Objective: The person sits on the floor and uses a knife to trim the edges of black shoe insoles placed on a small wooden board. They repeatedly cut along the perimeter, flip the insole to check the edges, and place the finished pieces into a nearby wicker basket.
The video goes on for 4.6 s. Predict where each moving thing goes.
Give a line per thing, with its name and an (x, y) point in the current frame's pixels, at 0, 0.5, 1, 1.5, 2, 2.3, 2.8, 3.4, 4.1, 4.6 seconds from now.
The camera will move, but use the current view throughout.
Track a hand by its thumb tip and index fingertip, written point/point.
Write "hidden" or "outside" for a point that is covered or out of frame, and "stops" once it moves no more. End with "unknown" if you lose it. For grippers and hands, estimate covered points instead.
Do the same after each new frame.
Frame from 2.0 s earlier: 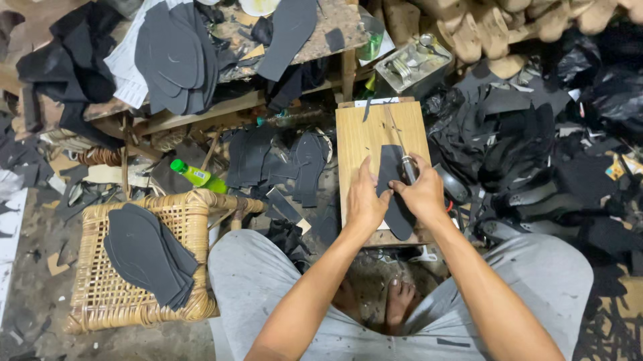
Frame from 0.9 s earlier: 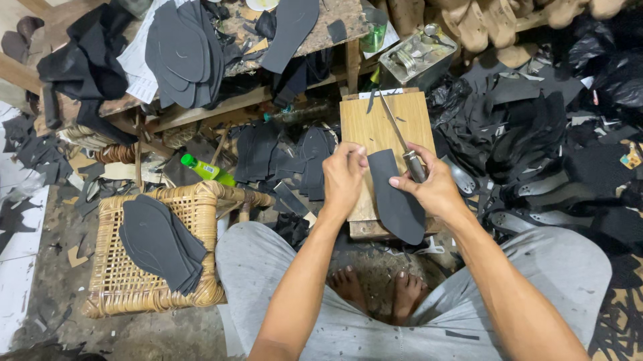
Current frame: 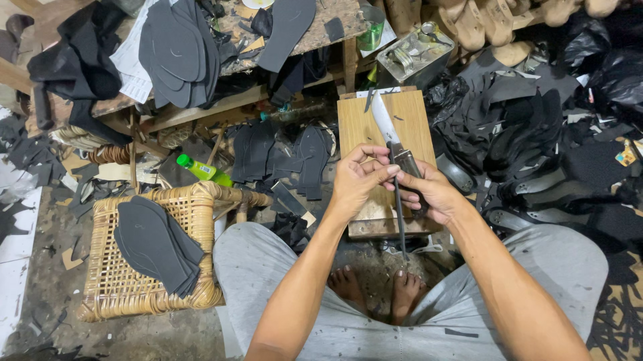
black shoe insole: (399, 201) (391, 189) (390, 190) (381, 191) (377, 191) (378, 187) (381, 171) (372, 154) (371, 158) (370, 165)
knife with dark handle: (396, 148) (416, 143) (419, 145) (422, 146) (420, 145) (420, 141) (422, 133) (407, 133) (423, 139) (430, 147)
left hand: (393, 168)/(387, 151) (382, 158)/(382, 150) (387, 164)/(385, 157) (373, 161)/(368, 151) (369, 162)/(359, 145) (372, 168)/(365, 149) (389, 180)/(378, 154) (402, 209)/(390, 158) (408, 209)/(400, 166) (415, 213)/(397, 180)
right hand: (399, 173)/(390, 169) (398, 170)/(403, 157) (397, 169)/(401, 151) (412, 159)/(412, 148) (411, 159)/(412, 147) (413, 155)/(413, 151) (412, 146)/(412, 142) (398, 155)/(402, 129) (417, 150)/(415, 145) (420, 149)/(412, 150)

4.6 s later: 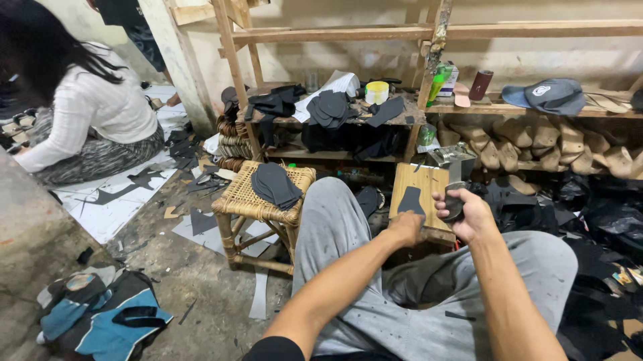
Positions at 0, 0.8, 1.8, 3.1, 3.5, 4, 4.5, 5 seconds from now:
knife with dark handle: (454, 188) (452, 219) hidden hidden (566, 337) (490, 297) (467, 290) (470, 288)
left hand: (437, 237)/(428, 216) (426, 252)/(422, 222) (327, 306)/(318, 300) (302, 298)/(302, 291) (361, 244)/(364, 231) (359, 266)/(364, 252) (350, 263)/(354, 249) (351, 268)/(355, 256)
right hand: (448, 187)/(443, 188) (459, 221)/(450, 225) unknown

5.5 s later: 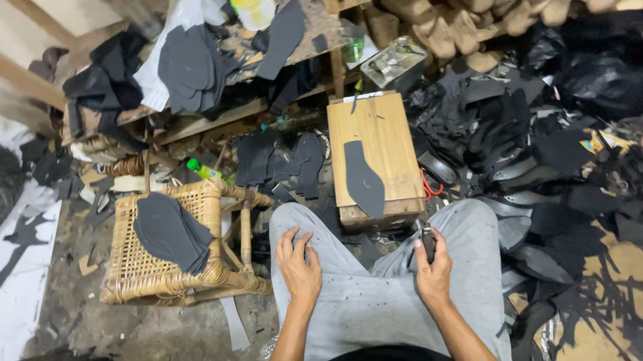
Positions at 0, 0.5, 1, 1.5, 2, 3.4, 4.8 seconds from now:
knife with dark handle: (423, 227) (430, 230) (400, 247) (388, 257) (421, 196) (383, 163) (384, 168)
left hand: (309, 247)/(310, 235) (317, 248)/(318, 234) (382, 287)/(391, 274) (381, 297)/(387, 276) (404, 257)/(407, 236) (382, 191)/(372, 165) (385, 184)/(368, 160)
right hand: (419, 242)/(431, 229) (418, 251)/(434, 229) (389, 277)/(413, 237) (383, 288)/(401, 250) (418, 222)/(424, 194) (387, 179)/(394, 159) (390, 187)/(391, 165)

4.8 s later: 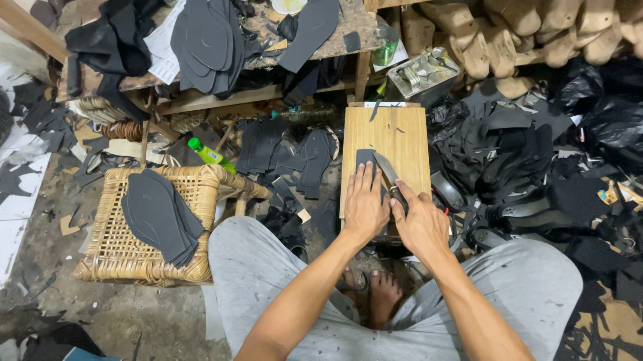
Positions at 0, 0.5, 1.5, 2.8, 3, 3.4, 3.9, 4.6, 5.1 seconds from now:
knife with dark handle: (393, 183) (394, 183) (396, 184) (398, 180) (398, 181) (393, 178) (394, 161) (400, 180) (395, 179)
right hand: (395, 203)/(400, 180) (394, 203)/(399, 181) (393, 203)/(399, 183) (398, 194)/(401, 178) (397, 196)/(400, 179) (391, 195)/(396, 177) (385, 174)/(391, 161) (400, 196)/(402, 179) (391, 196)/(395, 176)

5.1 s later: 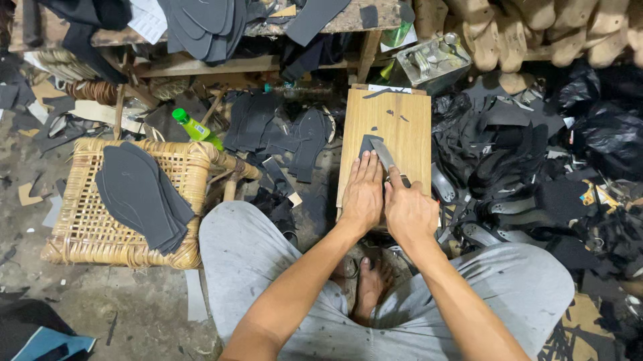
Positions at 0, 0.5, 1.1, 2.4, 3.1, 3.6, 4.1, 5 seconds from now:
knife with dark handle: (392, 168) (386, 130) (394, 168) (397, 168) (400, 170) (397, 169) (416, 158) (412, 180)
right hand: (387, 185)/(393, 166) (382, 138)/(388, 134) (392, 185)/(395, 167) (393, 182)/(399, 165) (396, 185)/(403, 168) (396, 187)/(401, 171) (418, 170)/(420, 156) (417, 197)/(419, 180)

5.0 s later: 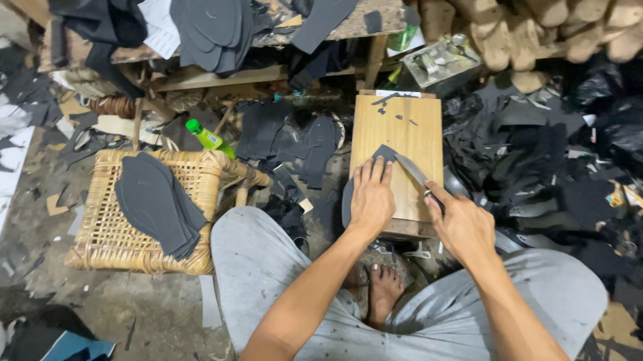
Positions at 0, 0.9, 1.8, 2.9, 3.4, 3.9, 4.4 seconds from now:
knife with dark handle: (423, 183) (410, 168) (426, 178) (414, 169) (407, 163) (408, 168) (406, 171)
right hand: (429, 200)/(430, 183) (415, 183)/(417, 167) (428, 192)/(431, 176) (417, 184)/(417, 167) (409, 178)/(410, 162) (411, 182)/(411, 165) (407, 185)/(409, 167)

